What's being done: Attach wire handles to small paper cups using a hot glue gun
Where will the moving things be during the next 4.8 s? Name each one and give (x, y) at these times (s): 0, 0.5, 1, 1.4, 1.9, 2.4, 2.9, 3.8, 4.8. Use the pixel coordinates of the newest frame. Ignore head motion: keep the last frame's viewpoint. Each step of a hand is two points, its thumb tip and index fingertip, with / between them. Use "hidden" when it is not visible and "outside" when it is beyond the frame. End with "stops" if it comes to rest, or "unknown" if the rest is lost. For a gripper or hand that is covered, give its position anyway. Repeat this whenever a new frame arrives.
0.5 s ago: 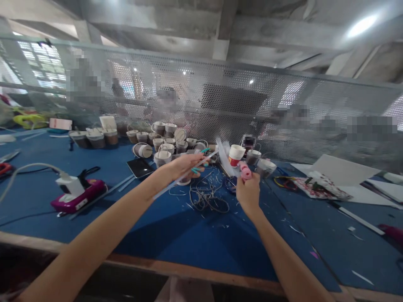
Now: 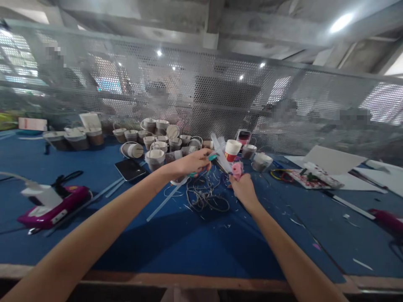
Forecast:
long translucent glue stick: (173, 194) (176, 193) (180, 220) (181, 220) (181, 208) (202, 209) (293, 211) (299, 219) (289, 224)
twine-wrapped paper cup: (179, 180) (179, 180) (179, 180) (179, 180) (179, 180) (179, 180) (183, 171) (194, 181) (198, 166)
left hand: (210, 162)/(218, 157) (213, 178)/(212, 186) (221, 176)/(221, 185) (222, 178)/(225, 185) (217, 174)/(219, 183) (199, 156)/(195, 157) (192, 166)/(185, 163) (184, 192)/(202, 173) (189, 160)/(191, 149)
right hand: (232, 177)/(235, 176) (232, 176)/(237, 175) (231, 177)/(237, 175) (228, 178)/(231, 176) (230, 177)/(234, 173) (235, 171)/(238, 171) (228, 167)/(226, 176) (230, 166)/(228, 176) (228, 168)/(225, 178)

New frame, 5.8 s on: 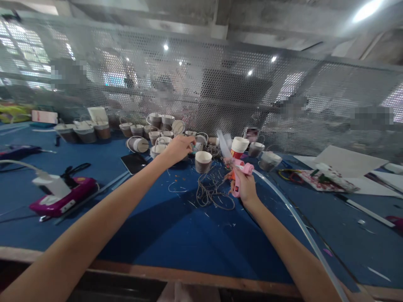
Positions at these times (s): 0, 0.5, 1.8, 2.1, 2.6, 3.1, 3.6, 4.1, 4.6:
long translucent glue stick: (300, 221) (321, 204) (316, 222) (313, 221) (309, 216) (310, 215) (306, 224) (305, 218) (301, 214)
left hand: (189, 150)/(195, 148) (187, 146)/(189, 148) (190, 149)/(184, 150) (182, 153)/(188, 153) (177, 159)/(185, 163) (182, 152)/(182, 159) (197, 167)/(203, 142) (205, 173)/(199, 156) (205, 174)/(202, 158)
right hand: (232, 167)/(231, 175) (233, 166)/(230, 177) (240, 164)/(237, 167) (239, 164)/(237, 172) (241, 165)/(235, 173) (240, 164)/(235, 173) (236, 166)/(232, 175) (234, 168)/(229, 178) (232, 169)/(227, 179)

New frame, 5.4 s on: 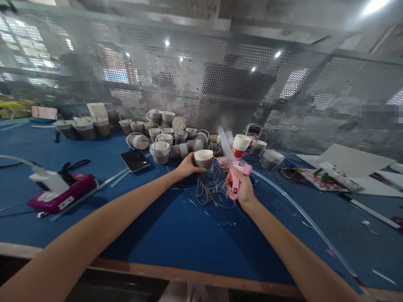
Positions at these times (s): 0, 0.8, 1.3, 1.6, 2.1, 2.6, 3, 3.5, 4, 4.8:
pink hot glue gun: (235, 171) (231, 171) (230, 171) (229, 171) (227, 171) (226, 171) (228, 169) (224, 171) (224, 171) (237, 166)
long translucent glue stick: (305, 214) (303, 211) (304, 213) (302, 212) (302, 214) (303, 217) (300, 220) (294, 225) (294, 227) (286, 238)
left hand: (206, 171)/(202, 154) (207, 171)/(200, 154) (208, 171)/(198, 153) (208, 171)/(198, 152) (208, 172)/(198, 151) (209, 173)/(199, 150) (207, 172)/(198, 150) (207, 171)/(197, 149) (206, 171)/(197, 150) (206, 173)/(191, 150)
right hand: (232, 167)/(230, 180) (227, 169)/(227, 182) (225, 170)/(227, 184) (224, 170)/(226, 184) (222, 171)/(225, 185) (221, 171)/(225, 186) (223, 171)/(221, 178) (218, 175)/(219, 186) (217, 175)/(220, 188) (232, 171)/(233, 174)

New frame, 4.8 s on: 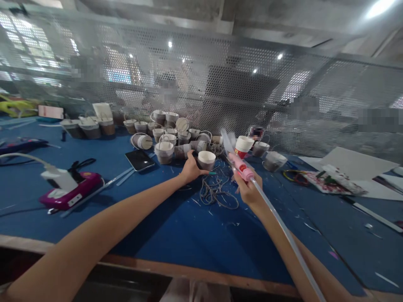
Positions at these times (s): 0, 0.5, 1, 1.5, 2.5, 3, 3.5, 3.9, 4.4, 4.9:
pink hot glue gun: (241, 167) (227, 177) (211, 180) (208, 181) (208, 180) (208, 180) (210, 180) (212, 180) (213, 181) (237, 171)
long translucent glue stick: (290, 238) (276, 243) (238, 246) (222, 255) (225, 250) (225, 250) (226, 249) (224, 251) (224, 250) (222, 240)
left hand: (209, 173)/(195, 150) (189, 148)/(191, 142) (207, 213)/(213, 208) (222, 240)/(225, 236) (226, 234)/(224, 229) (226, 233)/(226, 226) (225, 231)/(224, 227) (226, 232)/(224, 229) (225, 231)/(224, 229) (217, 209)/(230, 214)
right hand: (236, 171)/(237, 175) (223, 181)/(228, 186) (212, 190)/(215, 189) (211, 187)/(213, 185) (210, 186)/(214, 186) (213, 186)/(214, 187) (215, 186)/(215, 187) (219, 188)/(217, 188) (220, 189)/(219, 189) (238, 177)/(241, 175)

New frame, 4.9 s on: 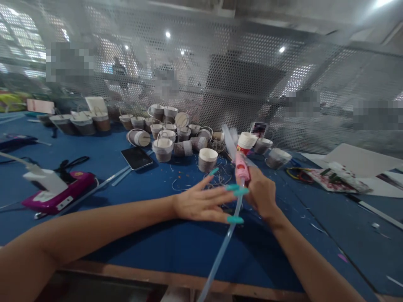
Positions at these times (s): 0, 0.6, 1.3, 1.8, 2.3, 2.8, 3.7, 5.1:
pink hot glue gun: (241, 170) (268, 177) (277, 184) stops
long translucent glue stick: (225, 243) (242, 221) (254, 233) stops
tangled length of twine: (215, 183) (215, 183) (218, 194) (222, 195) (233, 199) (229, 202) (228, 202) (225, 199)
left hand: (220, 212)/(235, 218) (210, 170)/(196, 149) (209, 178)/(207, 155) (208, 177)/(208, 157) (205, 174)/(208, 159) (207, 174)/(209, 161) (208, 176)/(210, 164) (212, 177)/(211, 162)
right hand: (241, 176)/(244, 174) (267, 176)/(272, 173) (233, 174)/(229, 173) (234, 173)/(233, 179) (236, 168)/(242, 184) (225, 176)/(227, 188) (222, 176)/(224, 190) (219, 176)/(221, 190)

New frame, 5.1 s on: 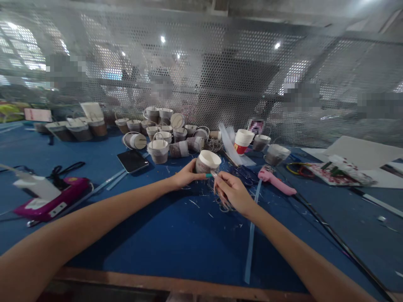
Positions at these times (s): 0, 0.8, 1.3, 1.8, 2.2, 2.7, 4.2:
pink hot glue gun: (274, 180) (274, 180) (274, 180) (274, 180) (265, 175) (256, 154) (228, 175)
long translucent glue stick: (252, 232) (252, 232) (252, 232) (252, 232) (251, 227) (276, 223) (288, 231)
twine-wrapped paper cup: (208, 164) (208, 165) (206, 163) (197, 156) (201, 160) stops
tangled length of twine: (222, 199) (222, 201) (211, 188) (216, 194) stops
left hand: (208, 176)/(207, 161) (211, 180)/(207, 161) (210, 177)/(202, 159) (202, 169)/(199, 154) (203, 169)/(201, 157) (204, 168)/(203, 159) (206, 172)/(202, 160)
right hand: (214, 175)/(217, 189) (212, 176)/(214, 189) (207, 188)/(211, 194) (247, 167)/(248, 160) (269, 185)/(277, 176) (255, 160)/(270, 158) (218, 179)/(223, 188)

